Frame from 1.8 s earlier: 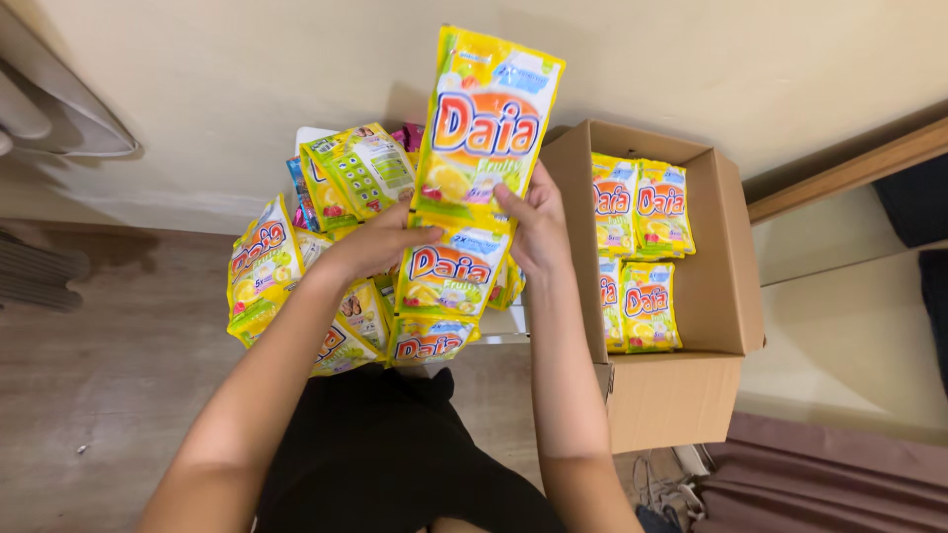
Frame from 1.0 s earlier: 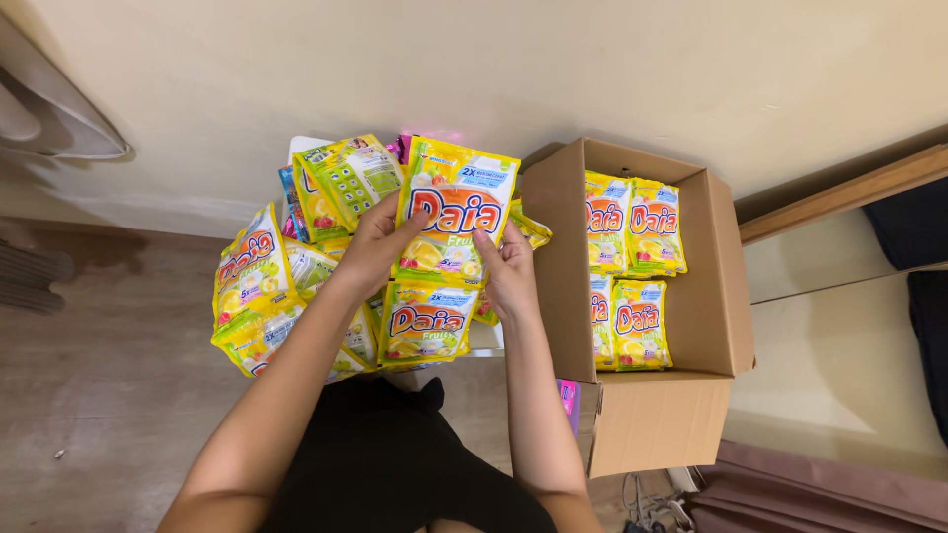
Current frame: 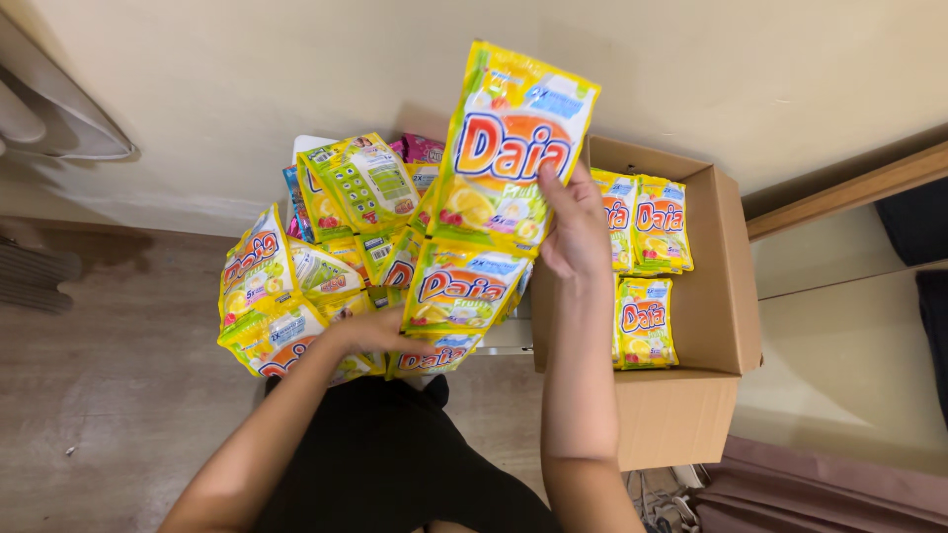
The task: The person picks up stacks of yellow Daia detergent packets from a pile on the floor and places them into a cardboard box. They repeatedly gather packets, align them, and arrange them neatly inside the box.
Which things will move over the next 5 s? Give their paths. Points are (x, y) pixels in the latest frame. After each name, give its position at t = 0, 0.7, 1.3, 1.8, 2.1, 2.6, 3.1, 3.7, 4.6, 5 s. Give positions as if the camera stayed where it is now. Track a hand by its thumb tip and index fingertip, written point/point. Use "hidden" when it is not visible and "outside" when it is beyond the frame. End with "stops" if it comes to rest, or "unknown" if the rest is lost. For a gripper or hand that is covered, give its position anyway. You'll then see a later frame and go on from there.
stack of yellow Daia detergent packets: (501, 178) (522, 162) (447, 261) (437, 270) (440, 269) (468, 284) (482, 290) (521, 199) (450, 216) (446, 229)
long strip of yellow Daia detergent packets: (268, 299) (268, 299) (268, 299) (268, 299) (309, 305) (324, 291) (344, 294) (324, 283) stops
left hand: (430, 351)/(447, 326) (427, 261)/(442, 262) (427, 224)/(444, 222) (397, 230)/(409, 197) (321, 316)/(310, 287) (327, 236)/(316, 230) (412, 216)/(389, 165) (454, 283)/(466, 279) (414, 205)/(417, 180) (409, 207)/(417, 182)
right hand: (546, 165)/(535, 146) (575, 159)/(552, 136) (471, 255)/(469, 248) (457, 259)/(482, 236) (462, 259)/(485, 236) (490, 275)/(502, 247) (502, 280)/(509, 250) (573, 187)/(567, 152) (550, 280)/(545, 261) (528, 303)/(523, 287)

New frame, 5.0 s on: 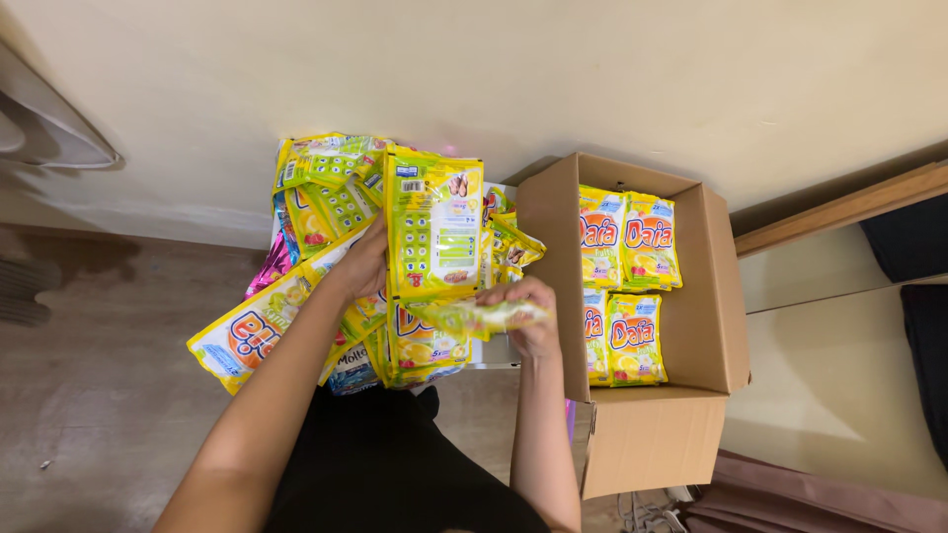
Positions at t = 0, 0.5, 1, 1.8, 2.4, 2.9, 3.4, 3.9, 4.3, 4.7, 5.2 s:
stack of yellow Daia detergent packets: (437, 244) (448, 243) (460, 222) (467, 233) (553, 197) (572, 179) (524, 278) (481, 276) (467, 280) (460, 297) (455, 291)
left hand: (400, 221)/(408, 196) (410, 232)/(418, 204) (417, 236)/(430, 213) (425, 239)/(438, 225) (383, 272)/(410, 338) (403, 233)/(469, 251) (418, 180)/(487, 200) (469, 245)/(472, 222) (455, 249)/(457, 216) (455, 245)/(459, 233) (443, 228)/(452, 227)
right hand: (517, 319)/(513, 303) (480, 224)/(491, 211) (498, 201)/(494, 194) (485, 242)/(478, 230) (581, 208)/(568, 186) (633, 199)/(605, 165) (592, 279)/(565, 249) (504, 273)/(502, 253) (506, 280)/(511, 264) (464, 310)/(470, 276) (468, 297)/(464, 276)

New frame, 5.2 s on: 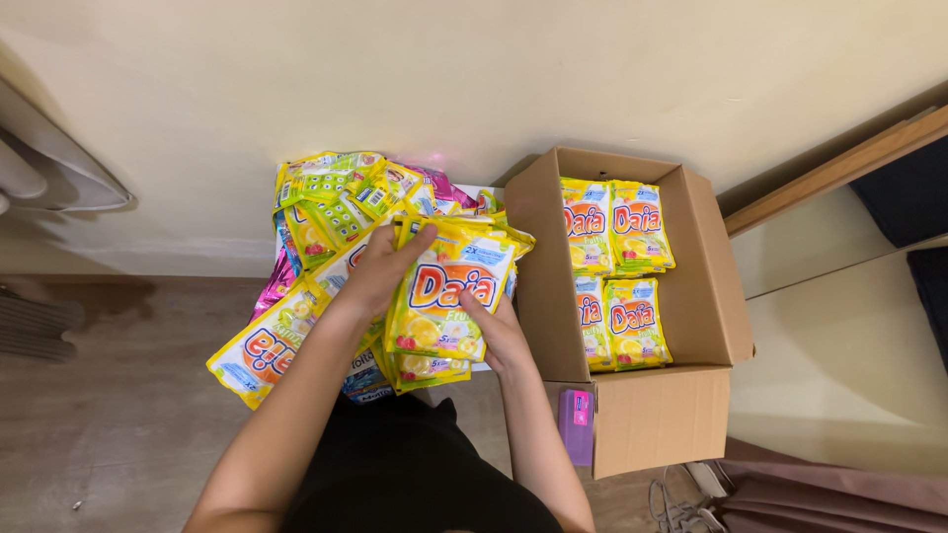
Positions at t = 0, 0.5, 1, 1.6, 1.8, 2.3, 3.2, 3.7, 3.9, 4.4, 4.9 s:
stack of yellow Daia detergent packets: (450, 290) (481, 249) (493, 200) (475, 208) (475, 211) (495, 210) (460, 289) (452, 301) (448, 300) (438, 308) (431, 295)
left hand: (431, 229)/(441, 228) (381, 228)/(388, 254) (420, 240)/(438, 237) (445, 254)/(443, 226) (446, 251)/(445, 223) (327, 261)/(374, 293) (413, 272)/(436, 261) (406, 280)/(429, 265) (395, 278)/(413, 263) (403, 273)/(417, 270) (386, 263)/(401, 252)
right hand: (464, 295)/(459, 276) (510, 254)/(489, 237) (525, 205)/(511, 187) (486, 215)/(485, 204) (493, 220)/(480, 209) (527, 230)/(506, 210) (480, 301)/(491, 273) (493, 276)/(485, 251) (490, 277)/(460, 272) (476, 290)/(457, 281) (470, 304)/(460, 285)

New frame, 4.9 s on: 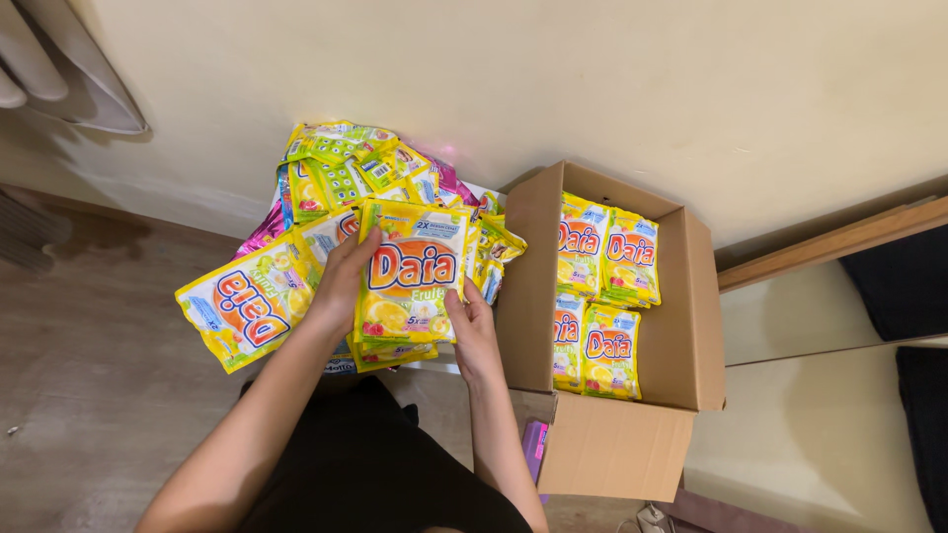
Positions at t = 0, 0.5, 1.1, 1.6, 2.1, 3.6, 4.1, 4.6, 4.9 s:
stack of yellow Daia detergent packets: (412, 274) (424, 266) (431, 273) (437, 269) (438, 264) (414, 265) (432, 270) (452, 292) (450, 296)
left hand: (374, 230)/(393, 225) (374, 234)/(393, 217) (409, 266)/(407, 213) (406, 263)/(413, 217) (384, 247)/(398, 220) (379, 256)/(407, 249) (419, 294)/(418, 249) (418, 314)/(434, 258) (415, 316)/(437, 260)
right hand: (449, 292)/(444, 272) (461, 286)/(453, 268) (487, 285)/(442, 260) (470, 294)/(440, 274) (472, 293)/(462, 270) (446, 300)/(465, 262) (427, 326)/(464, 263) (437, 319)/(458, 275) (436, 311)/(456, 270)

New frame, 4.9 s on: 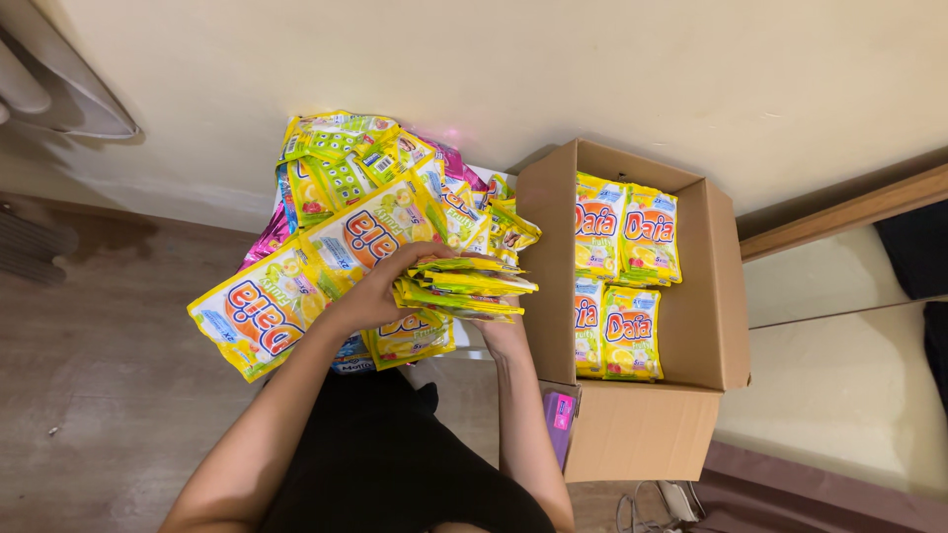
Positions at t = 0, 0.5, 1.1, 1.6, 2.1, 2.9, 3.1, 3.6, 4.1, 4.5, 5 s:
stack of yellow Daia detergent packets: (465, 287) (449, 255) (429, 247) (442, 254) (430, 224) (600, 256) (629, 266) (658, 291) (661, 295) (657, 306) (653, 298)
left hand: (431, 311)/(450, 252) (430, 292)/(422, 233) (407, 226)/(419, 223) (413, 220)/(441, 236) (419, 264)/(404, 211) (585, 272)/(571, 223) (618, 281)/(606, 234) (646, 312)/(633, 253) (633, 319)/(640, 273) (635, 320)/(651, 287) (625, 314)/(636, 276)
right hand: (451, 303)/(468, 259) (452, 309)/(455, 279) (453, 304)/(489, 231) (473, 272)/(476, 243) (466, 282)/(481, 240) (613, 277)/(621, 250) (638, 287)/(637, 268) (661, 320)/(661, 297) (649, 327)/(662, 299) (641, 327)/(653, 302) (639, 321)/(651, 296)

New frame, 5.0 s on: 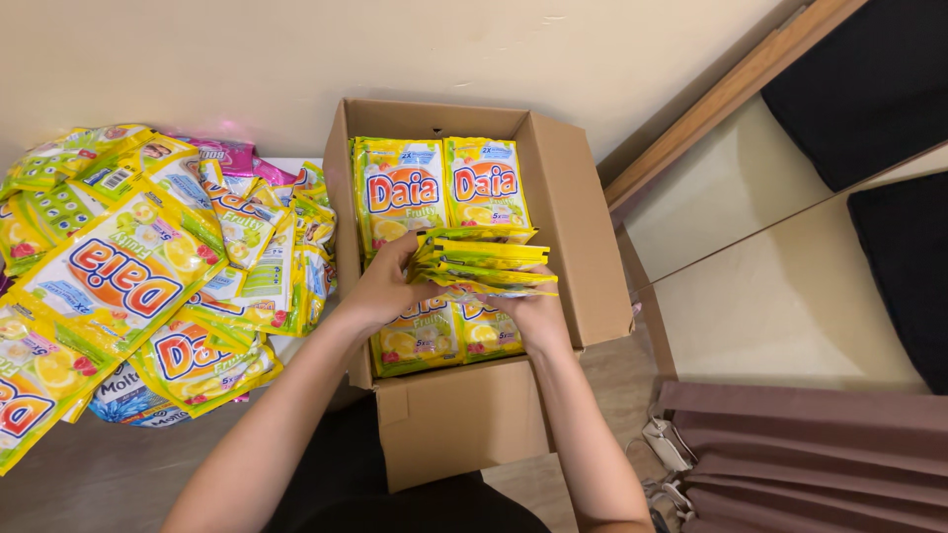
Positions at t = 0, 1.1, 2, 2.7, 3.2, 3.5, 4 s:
stack of yellow Daia detergent packets: (483, 266) (475, 253) (476, 254) (461, 238) (455, 242) (460, 243) (486, 252)
left hand: (444, 293)/(449, 246) (446, 261)/(443, 226) (439, 234)/(447, 238) (420, 219)/(448, 226) (415, 219)/(446, 226) (433, 231)/(431, 212) (421, 233)/(446, 215)
right hand: (480, 295)/(488, 263) (492, 275)/(490, 254) (525, 248)/(493, 246) (502, 271)/(504, 231) (482, 283)/(539, 226) (519, 251)/(517, 216) (519, 246)/(488, 236)

